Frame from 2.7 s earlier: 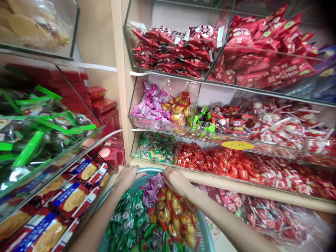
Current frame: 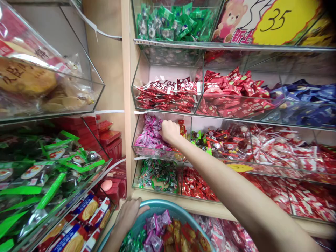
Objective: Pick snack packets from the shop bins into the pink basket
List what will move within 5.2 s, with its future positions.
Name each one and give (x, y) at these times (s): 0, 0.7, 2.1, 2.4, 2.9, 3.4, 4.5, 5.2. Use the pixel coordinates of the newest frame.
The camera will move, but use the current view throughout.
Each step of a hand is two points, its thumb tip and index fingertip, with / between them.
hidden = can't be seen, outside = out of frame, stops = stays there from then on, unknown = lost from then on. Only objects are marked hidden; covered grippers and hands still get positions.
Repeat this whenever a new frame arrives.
teal plastic basket: (156, 235) outside outside outside (154, 251) (158, 241) outside outside
purple candy packet: (161, 132) (172, 130) hidden outside (160, 221) hidden hidden hidden
gold and red snack packet: hidden hidden hidden hidden hidden hidden (170, 126) (183, 187)
right hand: (164, 129)/(163, 128) (173, 130)/(175, 130) outside outside (154, 244)/(155, 231) (166, 135)/(166, 134) (166, 131)/(166, 130) (188, 195)/(183, 188)

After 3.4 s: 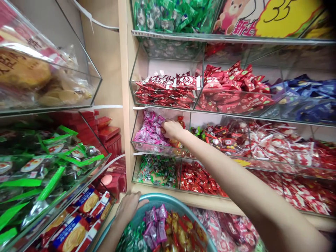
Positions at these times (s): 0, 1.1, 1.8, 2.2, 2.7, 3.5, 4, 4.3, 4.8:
teal plastic basket: (156, 231) (157, 242) outside outside (158, 247) (158, 238) (157, 240) (158, 243) outside
gold and red snack packet: hidden (168, 122) (180, 180) (191, 224) hidden hidden hidden hidden hidden
purple candy packet: hidden hidden hidden hidden hidden hidden hidden (162, 130) (172, 179)
right hand: (165, 131)/(165, 129) (165, 126)/(165, 125) (186, 188)/(180, 181) (199, 248)/(195, 234) (197, 247)/(191, 231) (164, 144)/(169, 145) (168, 144)/(163, 136) (167, 139)/(165, 134) (178, 171)/(183, 179)

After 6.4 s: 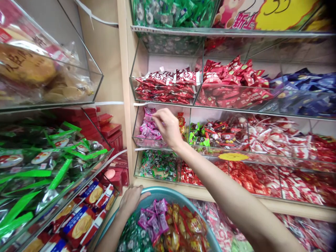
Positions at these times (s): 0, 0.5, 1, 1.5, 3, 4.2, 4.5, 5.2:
teal plastic basket: (159, 228) (161, 243) (159, 230) (158, 224) (162, 248) (161, 237) (162, 240) (161, 249)
purple candy packet: (153, 120) (159, 203) hidden hidden hidden hidden hidden hidden
purple candy packet: hidden hidden hidden (157, 124) (155, 212) hidden hidden hidden
purple candy packet: hidden hidden hidden hidden hidden (159, 126) (162, 126) (155, 201)
right hand: (151, 119)/(148, 121) (160, 196)/(159, 200) (152, 167)/(151, 167) (157, 126)/(162, 125) (162, 215)/(158, 213) (162, 130)/(162, 128) (164, 125)/(164, 125) (159, 199)/(155, 197)

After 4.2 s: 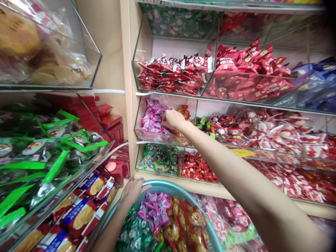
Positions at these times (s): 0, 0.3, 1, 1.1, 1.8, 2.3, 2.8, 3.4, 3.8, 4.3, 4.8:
teal plastic basket: (161, 225) (162, 229) (161, 237) (161, 234) (159, 219) (160, 219) (160, 220) (161, 236) (161, 236) (161, 232) (159, 218)
purple candy packet: (162, 118) (165, 117) (156, 193) (156, 192) hidden hidden hidden hidden hidden hidden hidden
purple candy packet: hidden hidden hidden hidden hidden (165, 124) (163, 126) (161, 137) (167, 187) (166, 190) hidden
right hand: (165, 122)/(164, 120) (167, 117)/(167, 117) (160, 191)/(156, 189) (159, 192)/(155, 190) (153, 192)/(151, 185) (166, 123)/(167, 125) (165, 125)/(166, 124) (170, 129)/(171, 135) (171, 181)/(171, 186) (171, 185)/(170, 188) (161, 148)/(161, 151)

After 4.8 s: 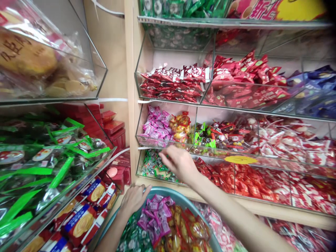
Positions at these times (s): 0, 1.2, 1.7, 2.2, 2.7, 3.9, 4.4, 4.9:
teal plastic basket: (160, 228) (160, 222) (161, 240) (161, 242) (158, 242) (159, 223) (163, 241) (159, 228)
purple candy packet: hidden (153, 123) (163, 172) (158, 201) (154, 207) hidden hidden hidden
purple candy packet: hidden hidden hidden hidden hidden (154, 122) (161, 182) (159, 202)
right hand: (161, 155)/(162, 157) (154, 120)/(152, 122) (168, 163)/(165, 164) (162, 196)/(160, 197) (159, 203)/(156, 204) (156, 118)/(156, 121) (170, 175)/(169, 180) (164, 200)/(161, 203)

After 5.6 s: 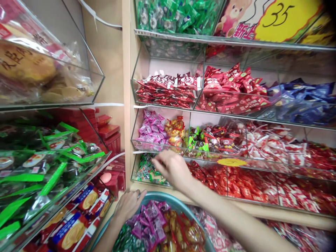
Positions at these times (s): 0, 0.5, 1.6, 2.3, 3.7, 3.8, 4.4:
teal plastic basket: (155, 230) (154, 225) (156, 246) (153, 244) (153, 225) (153, 225) (158, 224)
purple candy packet: hidden (155, 132) (163, 204) (160, 202) hidden hidden hidden
right hand: (154, 160)/(156, 164) (156, 139)/(155, 137) (166, 201)/(167, 205) (166, 198)/(164, 200) unknown

